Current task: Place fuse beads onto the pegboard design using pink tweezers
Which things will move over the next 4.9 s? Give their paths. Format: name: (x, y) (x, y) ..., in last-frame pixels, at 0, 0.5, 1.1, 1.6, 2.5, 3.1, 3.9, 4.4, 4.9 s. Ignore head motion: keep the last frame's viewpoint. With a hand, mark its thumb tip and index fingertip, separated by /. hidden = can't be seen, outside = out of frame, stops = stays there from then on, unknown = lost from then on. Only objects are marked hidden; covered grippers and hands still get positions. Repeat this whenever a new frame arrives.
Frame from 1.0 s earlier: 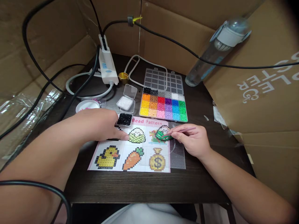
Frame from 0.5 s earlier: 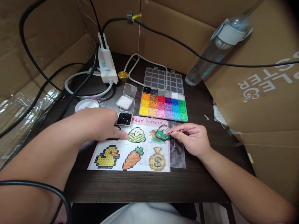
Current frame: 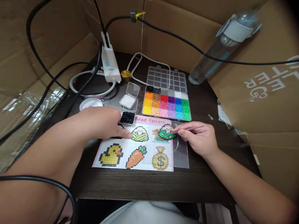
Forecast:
pink tweezers: (186, 129) (187, 130) (187, 129) (189, 127) (188, 127) (188, 127) (199, 118) (209, 107) (207, 108)
left hand: (129, 136)/(114, 130) (130, 138)/(117, 131) (132, 138)/(118, 132) (133, 138)/(118, 133) (132, 138)/(117, 132) (132, 133)/(114, 134) (133, 133)/(111, 134) stops
right hand: (172, 130)/(174, 131) (173, 130)/(176, 132) (173, 129)/(176, 130) (174, 127)/(178, 129) (175, 127)/(176, 128) (174, 127)/(176, 128) (187, 114)/(190, 117) (199, 102)/(201, 107) (195, 103)/(198, 108)

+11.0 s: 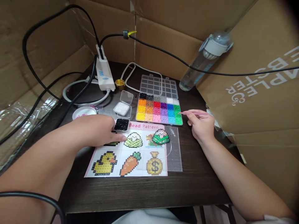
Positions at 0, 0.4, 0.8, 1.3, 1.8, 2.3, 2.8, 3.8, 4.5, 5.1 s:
pink tweezers: (195, 113) (194, 113) (193, 113) (196, 116) (177, 132) stops
right hand: (182, 110)/(185, 113) (183, 110)/(184, 113) (183, 111)/(185, 112) (184, 112)/(187, 117) (163, 132)/(165, 134) stops

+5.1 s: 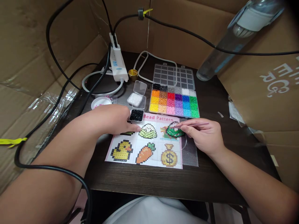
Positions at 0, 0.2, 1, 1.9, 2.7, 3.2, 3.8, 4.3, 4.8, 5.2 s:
pink tweezers: (191, 126) (194, 124) (214, 110) (210, 104) (212, 104) (197, 119) (190, 123) stops
right hand: (176, 125)/(177, 127) (178, 123)/(179, 126) (203, 105)/(204, 111) (198, 101)/(197, 104) (199, 101)/(199, 103) (184, 119)/(186, 120) (175, 123)/(175, 125) (174, 123)/(175, 125) (175, 122)/(177, 125) (175, 124)/(178, 126)

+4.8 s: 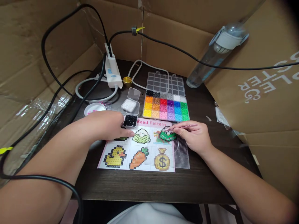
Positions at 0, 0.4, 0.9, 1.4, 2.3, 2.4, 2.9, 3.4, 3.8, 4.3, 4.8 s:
pink tweezers: (183, 128) (182, 129) (181, 129) (182, 128) (181, 131) (181, 131) (182, 129) (207, 111) (203, 111) stops
right hand: (167, 128)/(169, 129) (168, 129)/(170, 130) (167, 129)/(171, 130) (167, 129)/(170, 130) (167, 131)/(167, 132) (167, 131)/(167, 132) (169, 130)/(169, 131) (194, 108)/(195, 111) (190, 108)/(191, 110) stops

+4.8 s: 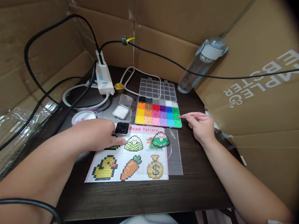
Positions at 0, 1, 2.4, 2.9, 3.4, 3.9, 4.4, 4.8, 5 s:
pink tweezers: (192, 116) (193, 117) (193, 116) (193, 116) (195, 116) (182, 132) (182, 131) (180, 133) (180, 133)
right hand: (182, 114)/(182, 116) (183, 113)/(184, 117) (182, 114)/(183, 116) (183, 114)/(184, 116) (182, 113)/(186, 117) (168, 132)/(172, 134) (169, 131)/(172, 133) (166, 134)/(169, 134) (166, 134)/(169, 134)

